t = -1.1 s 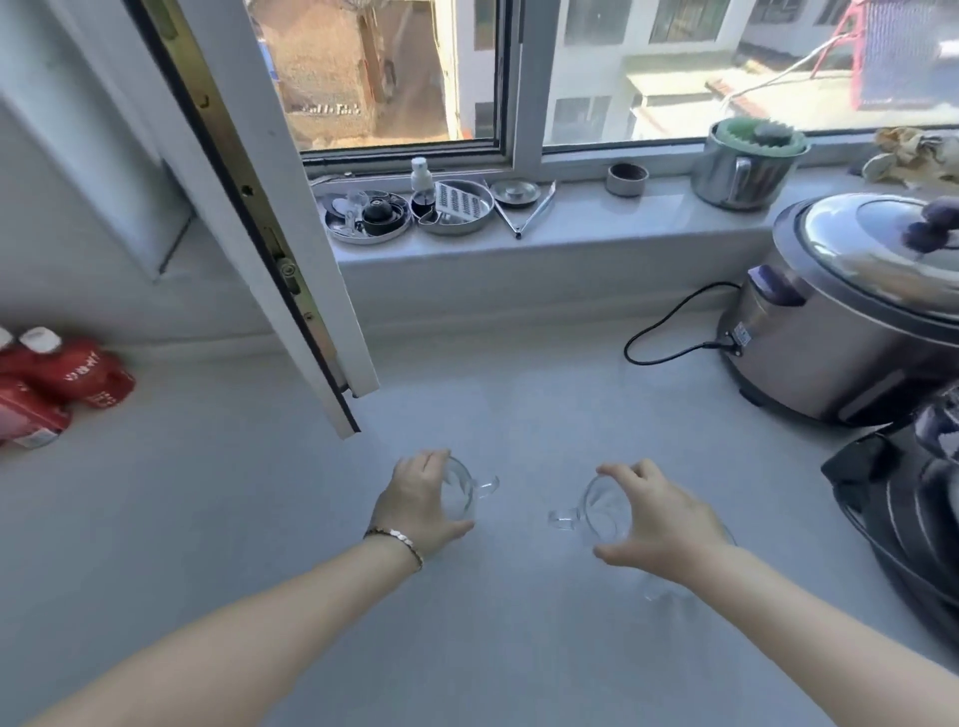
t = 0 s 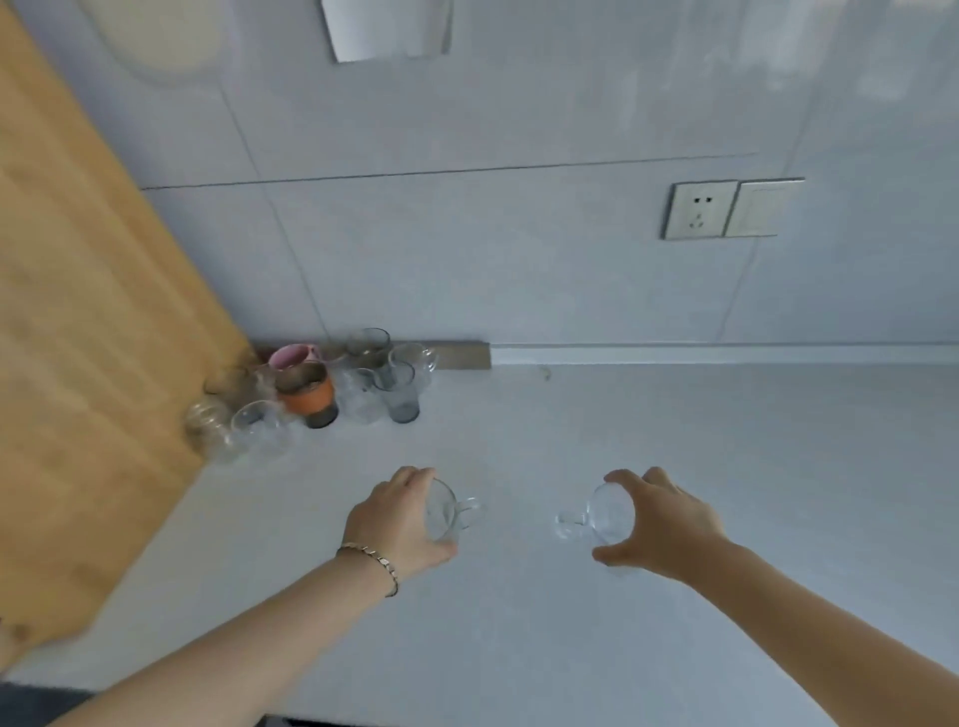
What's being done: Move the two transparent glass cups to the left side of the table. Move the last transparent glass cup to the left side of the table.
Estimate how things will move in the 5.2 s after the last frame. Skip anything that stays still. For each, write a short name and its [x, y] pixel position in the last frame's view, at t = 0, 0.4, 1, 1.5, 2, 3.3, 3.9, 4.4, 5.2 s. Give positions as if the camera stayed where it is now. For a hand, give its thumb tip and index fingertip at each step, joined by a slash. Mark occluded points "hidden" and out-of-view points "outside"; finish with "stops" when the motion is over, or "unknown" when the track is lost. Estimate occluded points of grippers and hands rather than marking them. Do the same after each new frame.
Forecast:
clear glass cup with handle: [439, 510] [299, 463] [306, 437] [304, 435] [302, 435] hidden hidden hidden [298, 437]
clear glass cup with handle: [607, 514] [444, 441] [382, 447] [336, 436] [340, 429] hidden hidden hidden [343, 428]
clear glass cup: hidden hidden hidden hidden [405, 400] hidden hidden hidden outside
left hand: [462, 529]/[442, 481] [316, 472]/[286, 440] [310, 435]/[293, 405] [293, 447]/[285, 411] [292, 447]/[278, 427] outside outside outside outside
right hand: [588, 549]/[597, 472] [427, 467]/[428, 410] [363, 463]/[367, 415] [328, 453]/[325, 408] [338, 440]/[353, 397] unknown

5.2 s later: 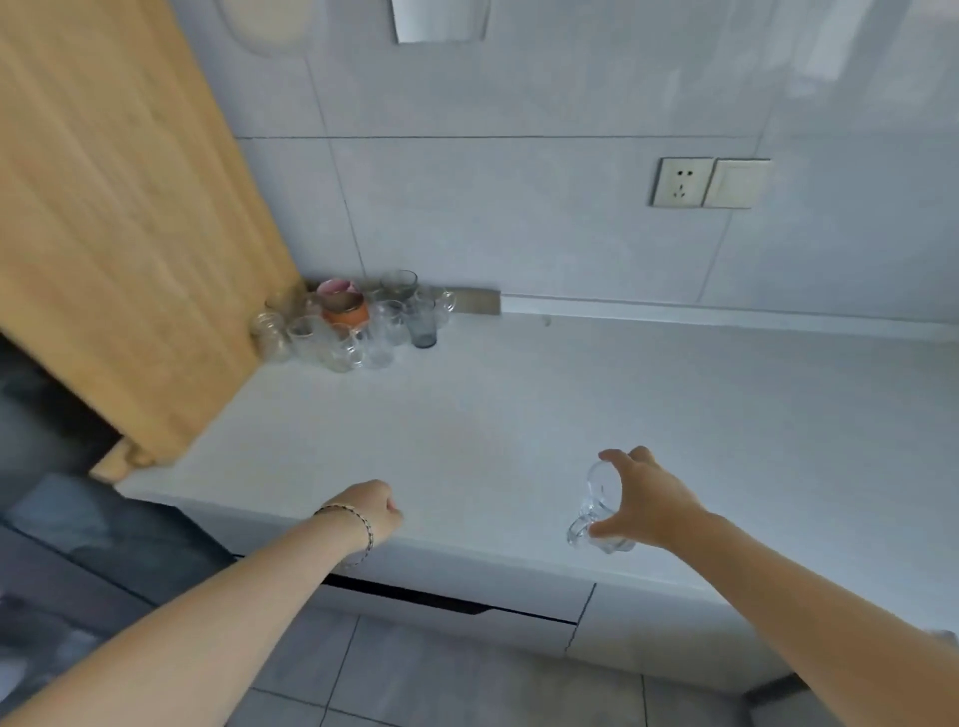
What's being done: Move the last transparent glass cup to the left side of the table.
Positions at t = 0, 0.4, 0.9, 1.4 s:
clear glass cup: [604, 507] [493, 404] [399, 338] [400, 343]
left hand: [389, 508]/[391, 518] [327, 429]/[323, 427] [294, 377]/[292, 381] [272, 372]/[264, 364]
right hand: [588, 528]/[596, 450] [476, 421]/[499, 369] [392, 358]/[409, 325] [389, 359]/[422, 333]

